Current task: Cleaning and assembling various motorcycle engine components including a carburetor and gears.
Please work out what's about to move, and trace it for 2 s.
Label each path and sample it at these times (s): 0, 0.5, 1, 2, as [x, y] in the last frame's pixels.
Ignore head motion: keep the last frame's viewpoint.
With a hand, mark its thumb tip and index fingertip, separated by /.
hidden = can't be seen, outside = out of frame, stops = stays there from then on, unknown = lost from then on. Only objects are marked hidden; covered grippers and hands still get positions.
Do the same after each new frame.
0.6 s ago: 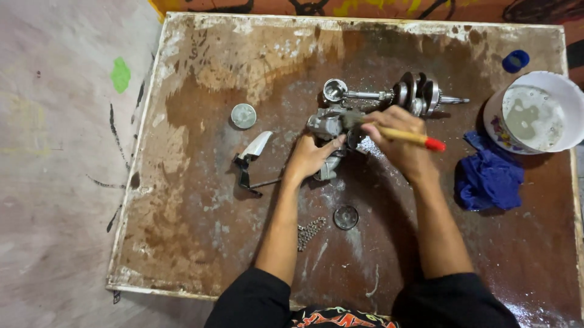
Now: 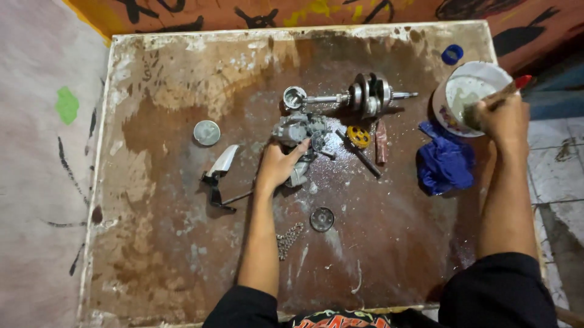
wooden paintbrush with red tip: [495, 98] [523, 95] [408, 120] [342, 140]
right hand: [483, 104]/[487, 104] [536, 81]/[527, 87] [378, 117]/[383, 107] [320, 138]/[314, 128]

